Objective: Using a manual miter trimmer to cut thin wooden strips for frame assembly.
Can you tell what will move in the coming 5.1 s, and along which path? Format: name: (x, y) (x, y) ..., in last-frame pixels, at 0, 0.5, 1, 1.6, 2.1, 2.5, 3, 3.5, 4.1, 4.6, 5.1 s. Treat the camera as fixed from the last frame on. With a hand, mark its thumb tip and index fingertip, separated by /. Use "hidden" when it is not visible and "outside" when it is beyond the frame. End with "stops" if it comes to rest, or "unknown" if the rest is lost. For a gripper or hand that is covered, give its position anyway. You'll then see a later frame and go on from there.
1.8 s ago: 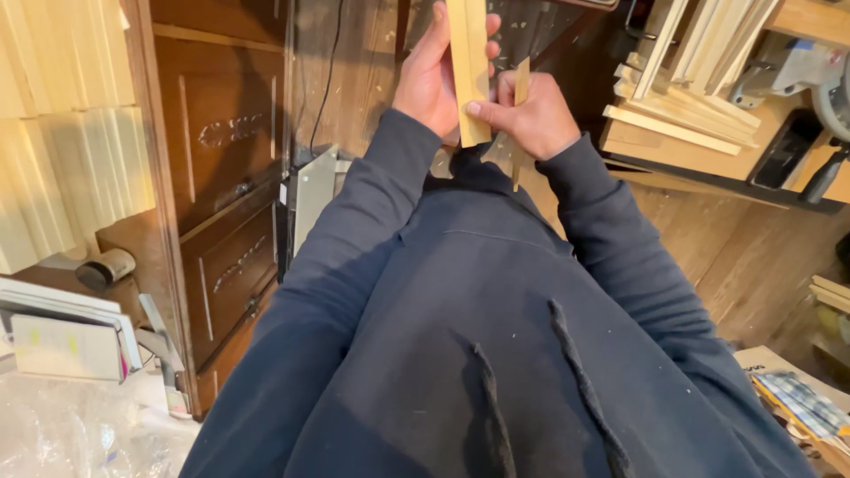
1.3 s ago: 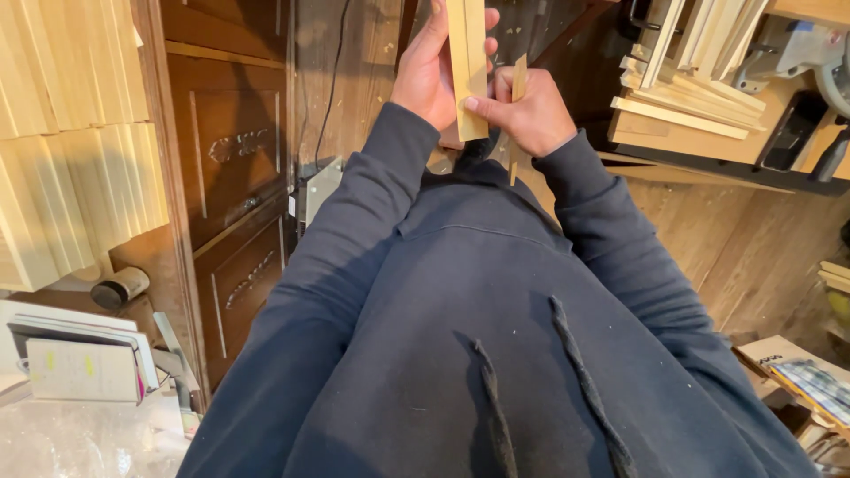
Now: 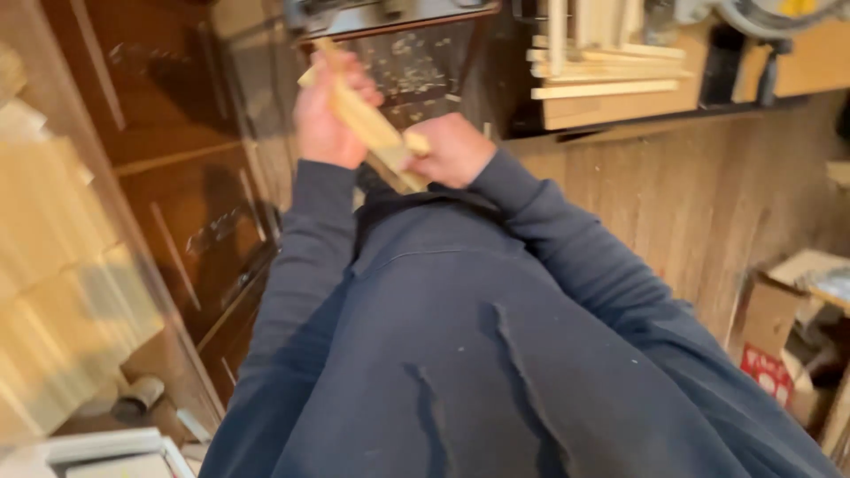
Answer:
short pale wooden strip: (309, 76) (382, 109) hidden hidden hidden (414, 134) (458, 75) (391, 62) (372, 67) (317, 59) (426, 99)
thin mitered wooden strip: (361, 114) (437, 163) (464, 213) (466, 193) (436, 184) (399, 172) (436, 109) (377, 108) (356, 115) (306, 109) (441, 142)
thin pale wooden strip: (416, 142) (476, 185) (498, 212) (507, 217) (621, 91) (618, 83) (543, 130) (477, 114) (468, 125) (465, 95) hidden
thin mitered wooden strip: hidden hidden hidden hidden hidden hidden hidden (425, 104) (410, 113) (448, 104) (479, 123)
left hand: (313, 57)/(347, 54) (372, 122)/(381, 119) (387, 212)/(387, 197) (449, 191)/(461, 190) (433, 186)/(435, 166) (411, 167)/(415, 145) (480, 120)/(478, 99) (422, 114)/(422, 88) (404, 122)/(404, 94) (341, 90)/(351, 85) (440, 142)/(438, 105)
right hand: (405, 161)/(416, 149) (476, 204)/(473, 191) (498, 236)/(500, 225) (499, 237)/(497, 223) (599, 99)/(608, 93) (581, 97)/(596, 98) (479, 126)/(505, 109) (444, 117)/(447, 100) (422, 127)/(433, 106) (469, 110)/(486, 104) (484, 124)/(492, 112)

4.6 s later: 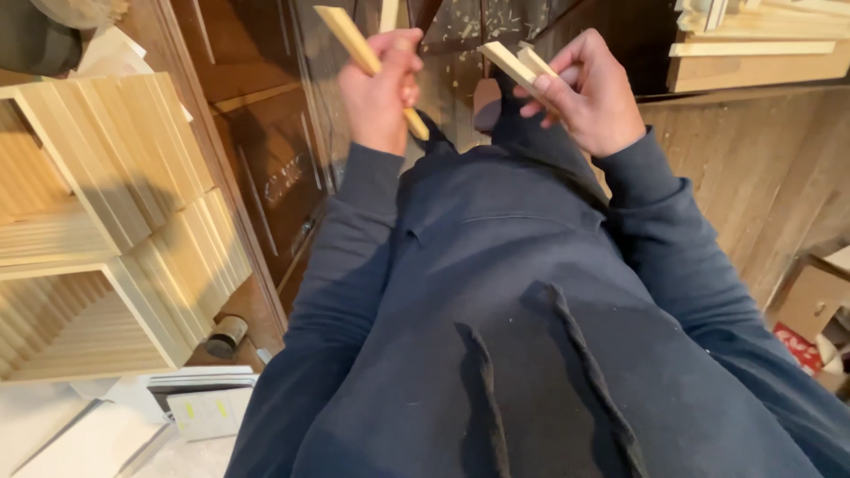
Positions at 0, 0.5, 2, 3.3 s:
short pale wooden strip: (389, 16) (500, 67) (463, 22) (448, 60)
thin mitered wooden strip: (372, 69) (509, 113) (538, 58) (496, 99)
thin pale wooden strip: (538, 65) hidden (590, 82) (554, 101)
thin mitered wooden strip: (518, 73) (548, 96) (526, 72) hidden
left hand: (410, 51)/(420, 46) (509, 113)/(511, 73) (504, 37)/(498, 25) (461, 105)/(457, 86)
right hand: (540, 82)/(559, 76) (553, 97)/(563, 86) (577, 90)/(583, 83) (566, 103)/(566, 91)

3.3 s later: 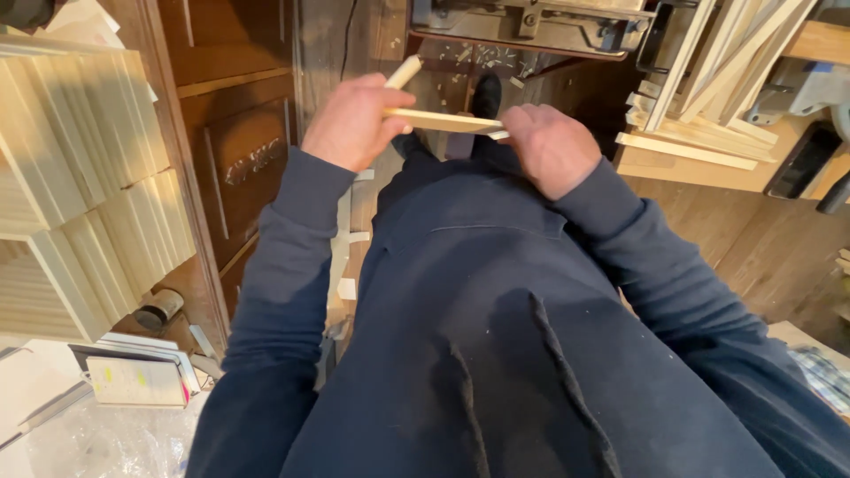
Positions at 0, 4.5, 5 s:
short pale wooden strip: (402, 74) hidden outside
thin pale wooden strip: (499, 134) (461, 7) (458, 30)
right hand: (510, 139)/(512, 128) (470, 24)/outside (473, 42)/outside

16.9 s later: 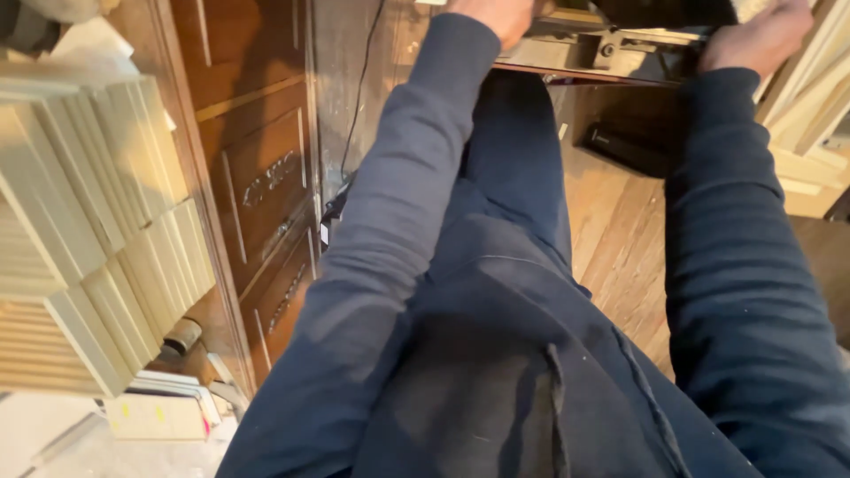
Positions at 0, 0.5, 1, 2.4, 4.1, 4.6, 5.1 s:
thin mitered wooden strip: hidden hidden hidden (569, 20) (560, 42) (523, 13) (511, 135)
right hand: (774, 17)/(776, 7) outside (795, 4)/(797, 1) (778, 17)/(738, 16) unknown

